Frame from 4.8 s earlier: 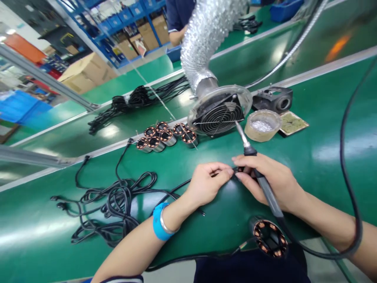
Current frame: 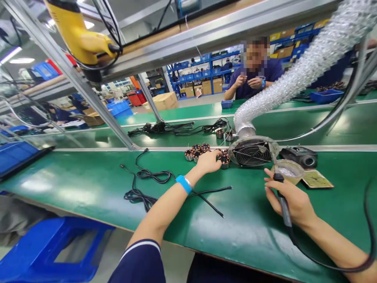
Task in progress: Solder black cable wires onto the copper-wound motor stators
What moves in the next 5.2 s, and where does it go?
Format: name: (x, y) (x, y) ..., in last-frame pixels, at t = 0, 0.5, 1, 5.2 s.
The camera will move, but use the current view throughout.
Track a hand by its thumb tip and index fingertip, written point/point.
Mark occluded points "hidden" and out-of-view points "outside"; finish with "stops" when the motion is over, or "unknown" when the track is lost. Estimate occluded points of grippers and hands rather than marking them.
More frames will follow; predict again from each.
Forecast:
thin solder wire: (224, 143) (200, 133) (186, 139) (206, 123)
copper-wound motor stator: (189, 155) (190, 153) (175, 165) hidden
copper-wound motor stator: hidden (193, 149) (174, 156) (248, 180)
left hand: (219, 160)/(220, 154) (192, 153)/(195, 149) (175, 160)/(171, 163) (212, 193)/(207, 198)
right hand: (267, 189)/(266, 185) (266, 187)/(264, 182) (276, 182)/(271, 180) unknown

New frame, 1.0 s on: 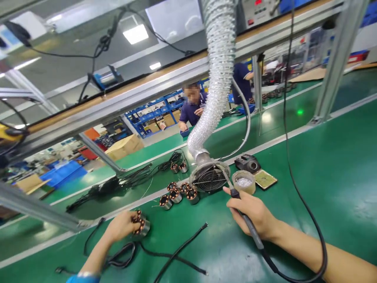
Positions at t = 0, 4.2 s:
thin solder wire: (147, 189) (158, 169)
black power cable: (125, 253) (108, 272)
copper-wound motor stator: (136, 218) (220, 208)
left hand: (139, 223)/(134, 229) (183, 252)/(182, 261)

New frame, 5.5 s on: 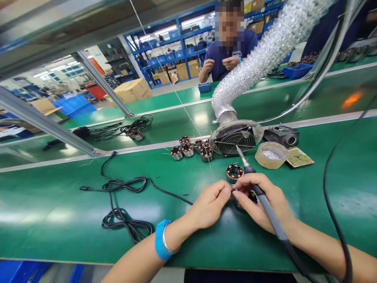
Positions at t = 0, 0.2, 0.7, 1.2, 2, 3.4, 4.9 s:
soldering iron: (265, 202) (262, 201) (262, 201) (256, 204) (256, 204) (261, 202) (290, 190)
thin solder wire: (184, 108) (191, 108) (187, 113) (188, 115) (190, 117) (183, 120) (183, 122)
black power cable: (127, 187) (129, 186) (131, 182) (134, 181) (132, 183) (133, 182) (136, 181)
copper-wound motor stator: (245, 200) (245, 198) (244, 197) (242, 199) (243, 199) (239, 195) (241, 194)
left hand: (231, 186)/(228, 200) (230, 189)/(229, 198) (224, 186)/(222, 193) (228, 185)/(225, 198) (227, 184)/(225, 197) (231, 189)/(224, 197) (227, 186)/(225, 191)
right hand: (237, 191)/(240, 182) (235, 190)/(238, 179) (229, 192)/(237, 180) (232, 194)/(233, 183) (233, 195)/(235, 182) (236, 189)/(231, 183) (263, 183)/(261, 181)

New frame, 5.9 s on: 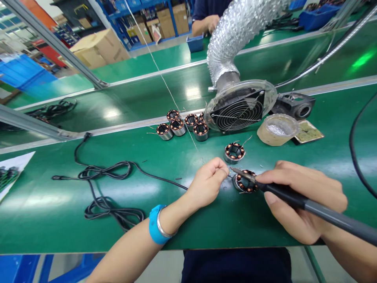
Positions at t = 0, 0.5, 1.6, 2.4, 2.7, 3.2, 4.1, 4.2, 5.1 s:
soldering iron: (303, 203) (308, 202) (310, 203) (272, 187) (268, 187) (266, 189) (272, 188) (284, 189) (319, 189)
copper-wound motor stator: (245, 182) (245, 182) (245, 182) (243, 183) (242, 183) (243, 182) (249, 180) (250, 181) (252, 179)
left hand: (227, 169)/(222, 175) (227, 170)/(222, 177) (227, 169)/(223, 177) (231, 172)/(223, 180) (231, 173)/(224, 181) stops
right hand: (268, 188)/(261, 181) (271, 189)/(265, 181) (273, 190)/(266, 181) (240, 172)/(237, 168) (239, 174)/(235, 172) (237, 177)/(234, 173) (245, 175)/(243, 168) (255, 174)/(250, 164) (285, 182)/(274, 178)

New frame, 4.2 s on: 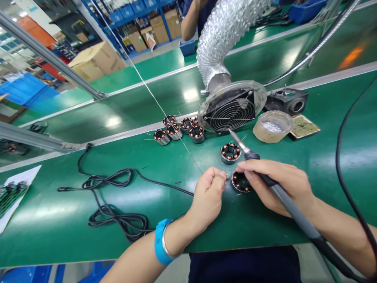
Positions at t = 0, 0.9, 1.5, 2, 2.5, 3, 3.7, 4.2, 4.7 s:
soldering iron: (275, 187) (306, 185) (308, 204) (303, 187) (267, 191) (265, 191) (263, 200) (268, 197) (277, 193)
thin solder wire: (153, 98) (156, 99) (157, 98) (156, 97) (156, 95) (158, 93) (158, 93) (155, 90) (159, 91)
left hand: (224, 172)/(222, 183) (225, 172)/(221, 184) (225, 172)/(222, 183) (226, 171)/(223, 184) (231, 178)/(227, 191) (231, 182)/(227, 190) (230, 180)/(223, 188) (232, 177)/(221, 188) (228, 176)/(222, 187)
right hand: (248, 174)/(241, 165) (275, 180)/(264, 177) (282, 196)/(266, 187) (269, 177)/(264, 160) (239, 181)/(235, 176) (235, 179)/(229, 174) (237, 185)/(229, 180) (240, 184)/(238, 176) (249, 180)/(239, 170)

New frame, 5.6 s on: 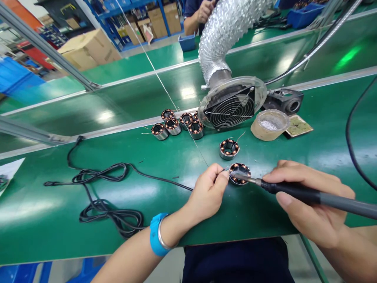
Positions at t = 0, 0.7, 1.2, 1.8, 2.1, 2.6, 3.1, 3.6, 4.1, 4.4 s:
soldering iron: (309, 196) (310, 215) (292, 163) (312, 207) (309, 221) (311, 219) (308, 216) (284, 189) (257, 183) (269, 187)
thin solder wire: (165, 90) (166, 91) (164, 91) (162, 90) (162, 91) (162, 92) (164, 93) (162, 89) (165, 100) (163, 88)
black power cable: (103, 175) (106, 174) (107, 173) (105, 173) (105, 174) (105, 173) (105, 174) (109, 173) (113, 172) (107, 173)
left hand: (228, 171)/(220, 183) (228, 171)/(219, 183) (228, 171)/(219, 183) (227, 170)/(219, 184) (227, 171)/(218, 183) (227, 171)/(218, 184) (228, 172)/(219, 185) (233, 165)/(221, 177) (232, 164)/(220, 178) (228, 172)/(219, 181)
right hand: (277, 190)/(268, 182) (287, 204)/(271, 195) (275, 148)/(274, 133) (278, 193)/(265, 178) (278, 207)/(264, 198) (288, 226)/(265, 192) (281, 205)/(266, 194) (254, 173)/(250, 159) (237, 171)/(235, 164) (245, 175)/(244, 167)

